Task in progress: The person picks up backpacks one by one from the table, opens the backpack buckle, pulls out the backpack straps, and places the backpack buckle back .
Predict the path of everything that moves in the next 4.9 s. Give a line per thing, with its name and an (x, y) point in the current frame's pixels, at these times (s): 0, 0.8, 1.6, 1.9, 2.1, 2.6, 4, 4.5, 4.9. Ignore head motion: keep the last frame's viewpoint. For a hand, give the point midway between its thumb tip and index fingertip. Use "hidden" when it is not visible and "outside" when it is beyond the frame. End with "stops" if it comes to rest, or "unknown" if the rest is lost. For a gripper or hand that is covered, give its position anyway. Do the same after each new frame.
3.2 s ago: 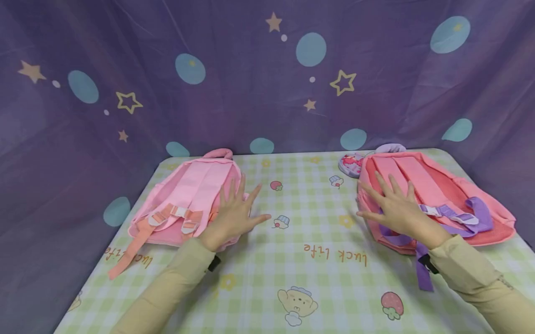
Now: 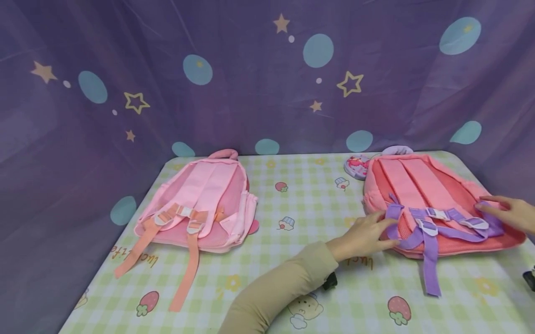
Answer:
coral backpack with purple straps: hidden (431, 204) (412, 205) (399, 206) (394, 205) (376, 205) (331, 206) (321, 205) (317, 205)

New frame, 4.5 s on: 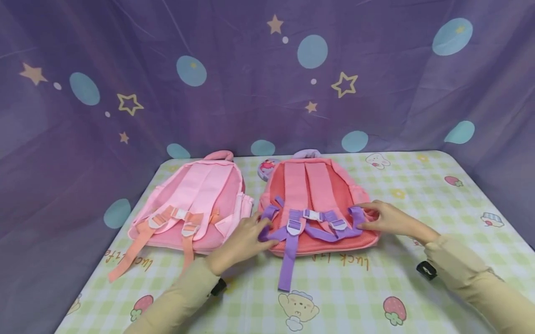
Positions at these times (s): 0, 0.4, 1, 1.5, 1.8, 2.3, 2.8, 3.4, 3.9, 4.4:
left hand: (269, 237) (266, 236) (265, 225) (286, 220) (295, 218) (298, 216) (299, 214) (299, 215) (299, 212) (299, 207)
right hand: (350, 217) (346, 217) (346, 203) (327, 210) (319, 213) (311, 214) (309, 215) (306, 218) (307, 214) (306, 210)

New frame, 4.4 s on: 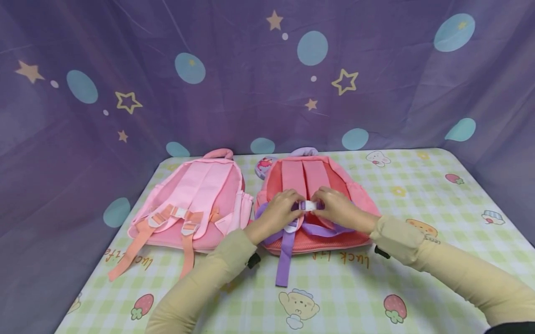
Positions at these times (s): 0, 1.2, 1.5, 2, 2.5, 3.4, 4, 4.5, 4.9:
left hand: (299, 206) (296, 203) (292, 201) (289, 199) (286, 196) (289, 197) stops
right hand: (306, 208) (314, 208) (315, 211) (315, 214) (313, 216) (303, 197) (298, 196) stops

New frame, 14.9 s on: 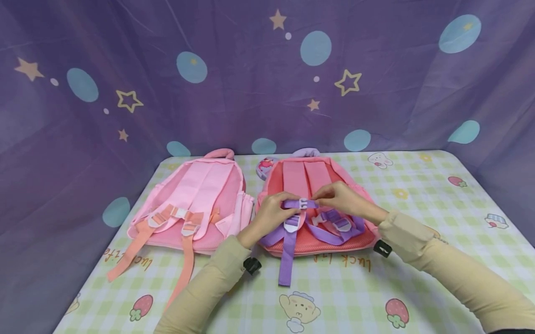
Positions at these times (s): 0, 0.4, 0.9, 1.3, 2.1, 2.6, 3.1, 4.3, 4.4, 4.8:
left hand: (294, 204) (295, 205) (294, 205) (295, 205) (295, 205) (294, 204) (292, 206) (290, 213) (289, 214) (291, 219)

